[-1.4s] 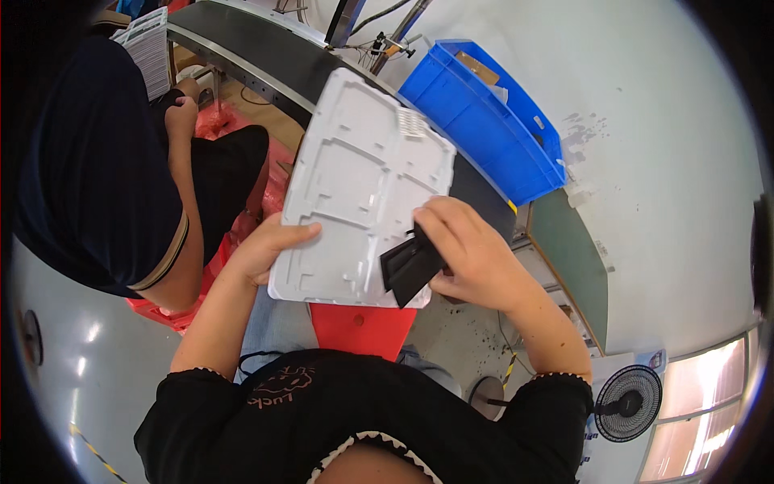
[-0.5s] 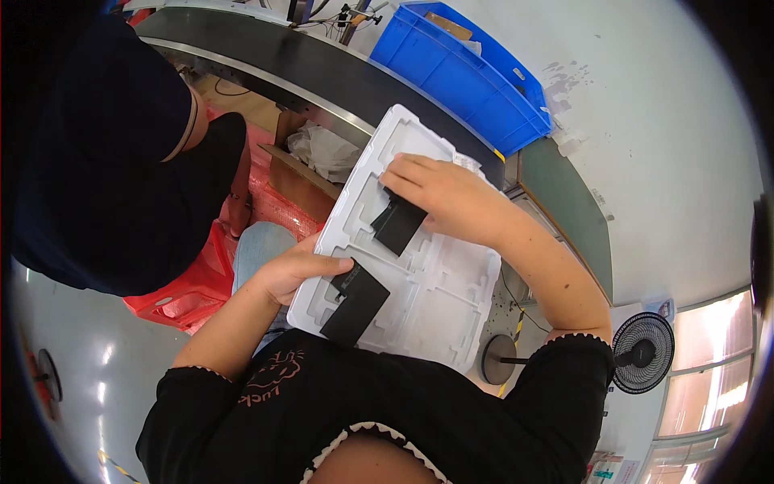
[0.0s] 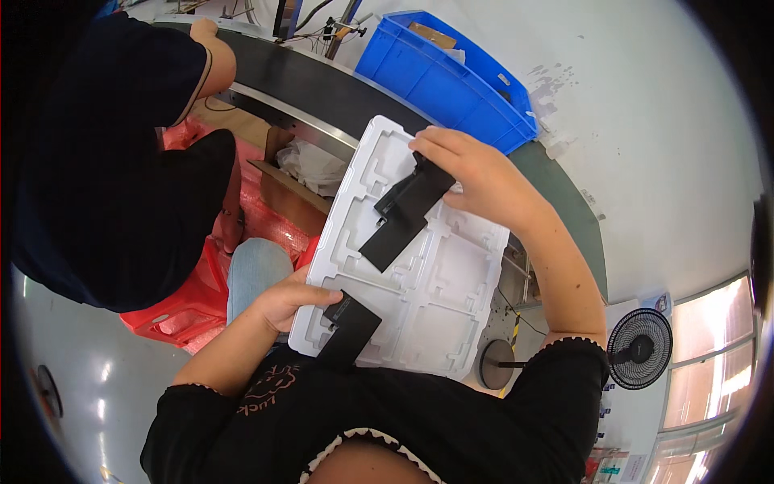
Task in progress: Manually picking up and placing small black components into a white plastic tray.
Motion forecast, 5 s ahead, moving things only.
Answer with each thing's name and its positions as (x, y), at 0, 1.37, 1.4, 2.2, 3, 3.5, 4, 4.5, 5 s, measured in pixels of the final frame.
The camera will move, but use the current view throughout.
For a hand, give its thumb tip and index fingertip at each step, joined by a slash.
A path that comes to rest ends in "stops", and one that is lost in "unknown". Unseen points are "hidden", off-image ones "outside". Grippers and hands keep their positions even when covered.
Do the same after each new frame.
white plastic tray with label: (405, 254) (413, 265) (412, 267) (423, 273) (422, 275) (421, 275) (417, 276) (417, 274) (406, 220)
black L-shaped component: (348, 329) (351, 337) (350, 338) (353, 335) (353, 337) (353, 337) (356, 337) (357, 336) (374, 290)
black L-shaped component: (392, 236) (388, 249) (388, 250) (403, 257) (398, 258) (400, 260) (398, 254) (395, 254) (385, 197)
black L-shaped component: (423, 190) (394, 173) (392, 174) (421, 192) (417, 192) (410, 194) (405, 187) (404, 186) (373, 137)
black L-shaped component: hidden (493, 202) (495, 209) (484, 256) (483, 250) (482, 237) (482, 225) (480, 232) (453, 166)
left hand: (337, 299)/(356, 266) (335, 316)/(356, 284) (333, 316)/(354, 284) (341, 312)/(364, 287) (338, 317)/(364, 292) (340, 317)/(364, 293) (344, 318)/(366, 291) (346, 314)/(366, 287) (350, 261)/(368, 246)
right hand: (452, 192)/(420, 149) (513, 199)/(488, 162) (518, 206)/(491, 169) (436, 189)/(447, 169) (439, 176)/(430, 163) (434, 203)/(435, 189) (417, 240)/(418, 224) (402, 254)/(397, 222) (361, 335)/(383, 268)

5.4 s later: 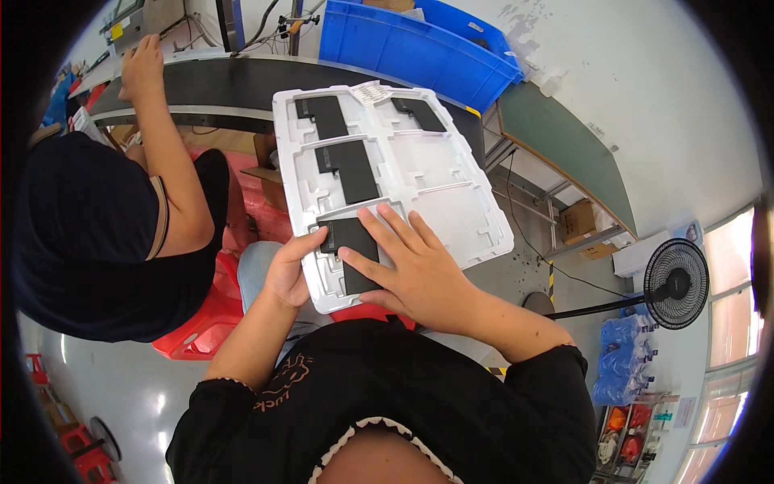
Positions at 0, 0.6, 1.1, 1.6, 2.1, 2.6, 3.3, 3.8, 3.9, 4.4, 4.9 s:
white plastic tray with label: (387, 188) (400, 212) (432, 248) (459, 261) (529, 266) (573, 160) (532, 115) stops
black L-shaped component: (354, 252) (350, 279) (372, 309) (382, 302) (481, 279) (547, 133) (509, 90) (513, 78) hidden hidden hidden
black L-shaped component: (350, 169) (362, 199) (395, 232) (411, 234) (512, 226) (572, 129) (528, 99) (524, 86) (524, 86) hidden hidden
black L-shaped component: (324, 116) (355, 126) (398, 158) (430, 174) (532, 191) (591, 127) (545, 107) (539, 95) (539, 95) hidden hidden
black L-shaped component: (420, 114) (453, 143) (488, 186) (512, 202) (576, 236) (614, 170) (556, 131) (552, 116) (552, 116) hidden hidden
stack of black components: hidden hidden hidden hidden hidden hidden hidden hidden hidden (293, 79) (334, 84)
left hand: (320, 231)/(342, 217) (316, 279)/(338, 247) (342, 298)/(364, 272) (366, 290)/(392, 270) (473, 232)/(490, 242) (392, 265)/(382, 248) (360, 281)/(351, 250) (371, 275)/(361, 244) (373, 273)/(363, 245) (369, 246)/(362, 247) (364, 225)/(356, 228)
right hand: (371, 296)/(349, 251) (487, 179)/(490, 175) (509, 222)/(500, 224) (518, 322)/(516, 295) (555, 329)/(558, 307) (586, 208)/(590, 200) (532, 124)/(525, 134) (528, 105)/(519, 107) (504, 86)/(493, 89) (322, 95)/(331, 70) (353, 92)/(361, 79)

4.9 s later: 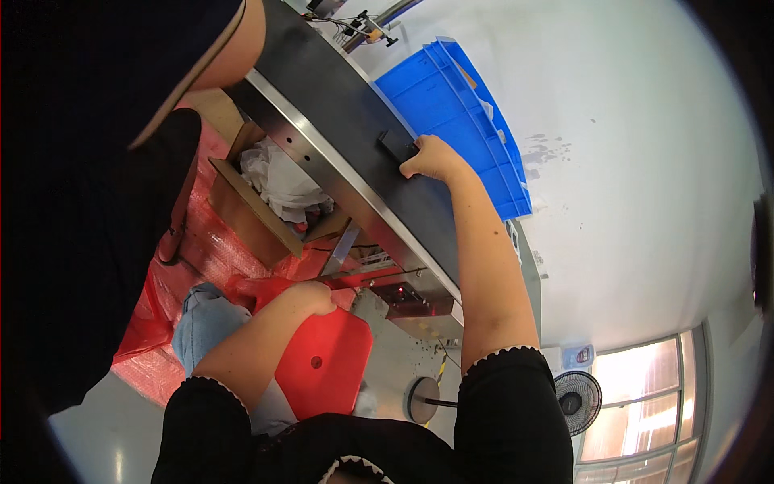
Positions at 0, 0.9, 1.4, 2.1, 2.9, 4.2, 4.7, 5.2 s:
stack of black components: (397, 149) (369, 287) (389, 277) (376, 79) (373, 101) (372, 73) (370, 68) (386, 110)
left hand: (335, 306)/(319, 300) (355, 260)/(389, 270) (339, 239)/(400, 276) (372, 263)/(386, 274) (369, 273)/(373, 277) (372, 285)/(371, 282) (370, 289)/(370, 285) (364, 302)/(364, 293)
right hand: (410, 172)/(417, 157) (378, 307)/(384, 261) (383, 308)/(394, 242) (372, 84)/(392, 81) (381, 116)/(397, 96) (376, 88)/(400, 65) (372, 84)/(395, 64) (390, 126)/(403, 106)

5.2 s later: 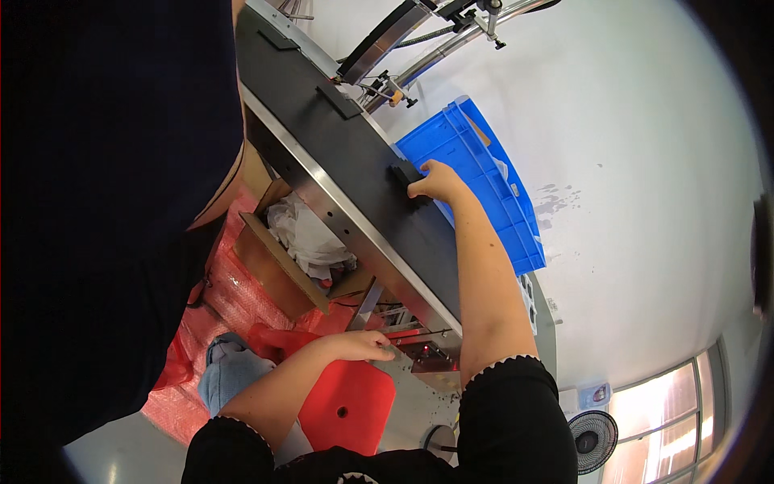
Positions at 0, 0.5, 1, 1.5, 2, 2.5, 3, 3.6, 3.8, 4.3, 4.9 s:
stack of black components: (408, 177) (394, 136) (401, 166) (407, 153) (388, 154) (452, 218) (536, 327) (516, 314) stops
left hand: (388, 357)/(388, 349) (389, 362)/(384, 349) (386, 366)/(380, 350) (385, 366)/(376, 350) (382, 370)/(375, 355) (367, 371)/(362, 351) (350, 396)/(350, 369) (340, 403)/(342, 371) (338, 403)/(340, 371) (340, 400)/(342, 368) (332, 290)/(335, 279)
right hand: (412, 192)/(423, 171) (395, 153)/(416, 132) (405, 181)/(418, 157) (408, 172)/(426, 142) (395, 173)/(408, 154) (453, 238)/(475, 210) (533, 337)/(547, 327) (513, 326)/(516, 307) (512, 322)/(517, 300) (484, 378)/(498, 369) (388, 451)/(391, 444)

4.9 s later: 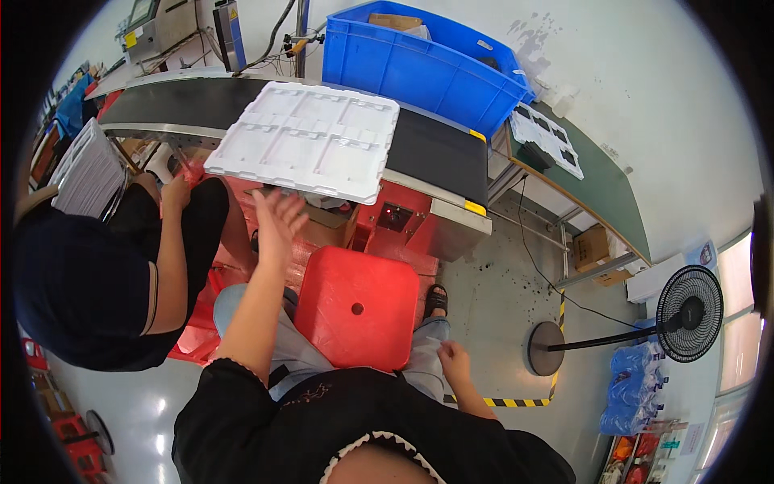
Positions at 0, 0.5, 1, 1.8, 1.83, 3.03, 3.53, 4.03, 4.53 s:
white plastic tray: (308, 139) (336, 163) (306, 203) (300, 227) (300, 231) (290, 251) (288, 259) (294, 268) (369, 243)
left hand: (259, 194)/(285, 190) (290, 205)/(295, 191) (239, 265)/(253, 249) (242, 301)/(253, 280) (243, 304)/(254, 282) (257, 329)/(264, 302) (268, 341)/(275, 317) (291, 350)/(299, 327) (294, 328)/(305, 316)
right hand: (440, 351)/(443, 343) (373, 359)/(372, 354) (388, 352)/(386, 348) (389, 343)/(383, 335) (390, 343)/(383, 333) (382, 340)/(372, 318) (386, 341)/(375, 317) (393, 328)/(384, 308) (457, 312)/(452, 290)

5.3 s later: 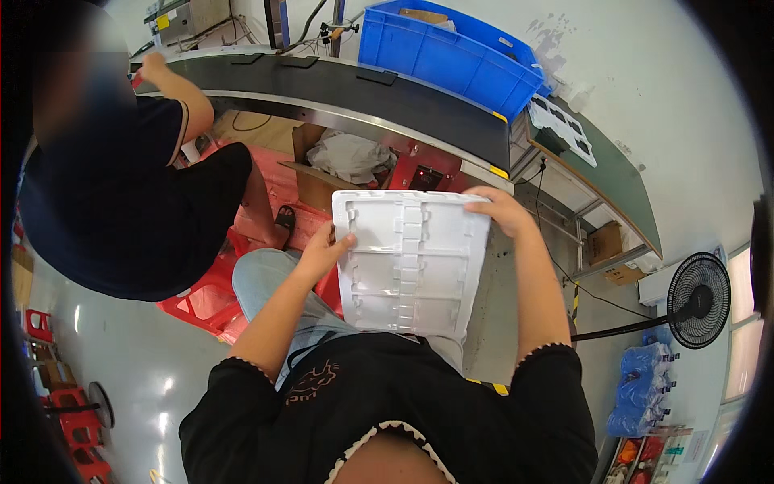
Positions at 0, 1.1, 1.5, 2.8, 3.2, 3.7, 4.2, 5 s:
white plastic tray: (409, 260) (383, 277) (392, 270) stops
black L-shaped component: (376, 76) (376, 76) (488, 115) (467, 240) (443, 235) (431, 217) (444, 212) (444, 212)
black L-shaped component: (298, 60) (298, 60) (298, 60) (444, 131) (402, 172) (381, 226) (406, 201) (406, 201)
black L-shaped component: (247, 58) (247, 58) (247, 58) (247, 58) (247, 58) (247, 58) (247, 58) (542, 131)
black L-shaped component: hidden (268, 52) (268, 52) (268, 52) (268, 52) (268, 52) (411, 108) (429, 103)
left hand: (350, 237)/(346, 222) (340, 239)/(330, 228) (344, 229)/(334, 223) (463, 119)/(455, 101) (406, 146)/(396, 144) (376, 222)/(373, 209) (435, 107)/(435, 82) (469, 90)/(450, 78)
right hand: (468, 209)/(465, 200) (493, 246)/(498, 258) (491, 115)/(504, 133) (469, 258)/(462, 259) (442, 249)/(437, 248) (432, 237)/(429, 227) (510, 122)/(499, 133) (550, 130)/(548, 136)

